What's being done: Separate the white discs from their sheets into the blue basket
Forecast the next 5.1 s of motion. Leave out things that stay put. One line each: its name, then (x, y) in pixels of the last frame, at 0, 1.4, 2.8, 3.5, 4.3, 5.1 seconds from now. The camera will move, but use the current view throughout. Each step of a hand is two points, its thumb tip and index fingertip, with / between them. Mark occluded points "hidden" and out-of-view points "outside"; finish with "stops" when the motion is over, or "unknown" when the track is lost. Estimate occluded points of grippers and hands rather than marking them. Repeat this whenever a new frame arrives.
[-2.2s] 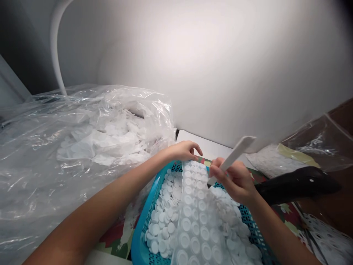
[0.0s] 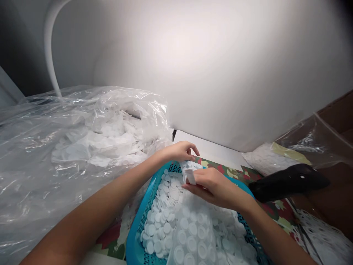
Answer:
white craft knife: (190, 178) (183, 180) (207, 178) (213, 177) (204, 179) (196, 182)
right hand: (187, 187)/(200, 193) (180, 188)/(192, 195) (189, 191)/(189, 195) (191, 187)/(192, 192) (186, 193)/(190, 196) (185, 193)/(192, 199)

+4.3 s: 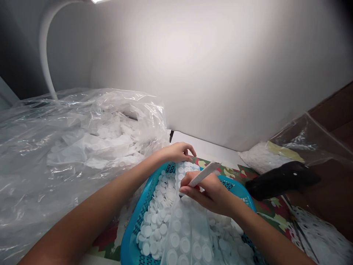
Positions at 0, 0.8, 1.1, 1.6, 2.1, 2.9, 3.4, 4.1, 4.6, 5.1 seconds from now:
white craft knife: (199, 178) (192, 182) (211, 170) (217, 168) (220, 167) (202, 172) (202, 172) (201, 172) (200, 173) (195, 176)
right hand: (182, 192)/(186, 196) (181, 193)/(188, 199) (193, 182)/(195, 192) (198, 177)/(200, 189) (201, 175)/(200, 186) (189, 182)/(195, 192) (188, 184)/(194, 193) (188, 185)/(193, 193) (187, 185)/(193, 193) (183, 188)/(188, 195)

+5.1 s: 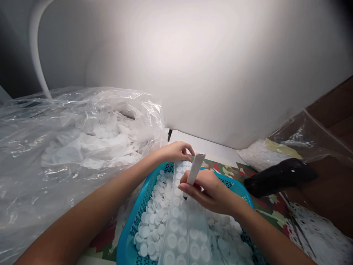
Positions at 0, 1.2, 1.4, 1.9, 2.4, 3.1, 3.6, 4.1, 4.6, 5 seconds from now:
white craft knife: (193, 175) (209, 172) (215, 173) (222, 165) (224, 175) (224, 186) (215, 190) (230, 182) (236, 180) (227, 182)
right hand: (181, 188)/(186, 194) (190, 184)/(192, 192) (191, 185)/(191, 190) (198, 183)/(202, 184) (203, 184)/(204, 192) (199, 198)/(199, 199) (196, 200)/(198, 203) (205, 192)/(205, 197) (207, 188)/(205, 193) (203, 192)/(204, 197)

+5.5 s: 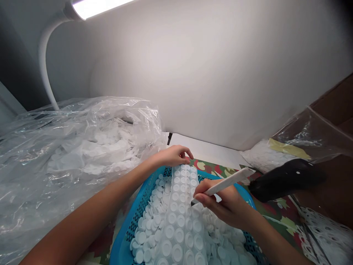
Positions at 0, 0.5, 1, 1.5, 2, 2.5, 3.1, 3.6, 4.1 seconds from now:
white craft knife: (221, 185) (219, 188) (218, 188) (218, 188) (217, 188) (217, 188) (217, 188) (222, 187) (260, 179)
right hand: (197, 198)/(201, 203) (196, 199)/(199, 204) (196, 200)/(199, 205) (196, 201)/(199, 206) (196, 201)/(199, 206) (196, 200)/(199, 205) (196, 200)/(198, 206) (198, 199)/(200, 204) (234, 167)/(222, 156)

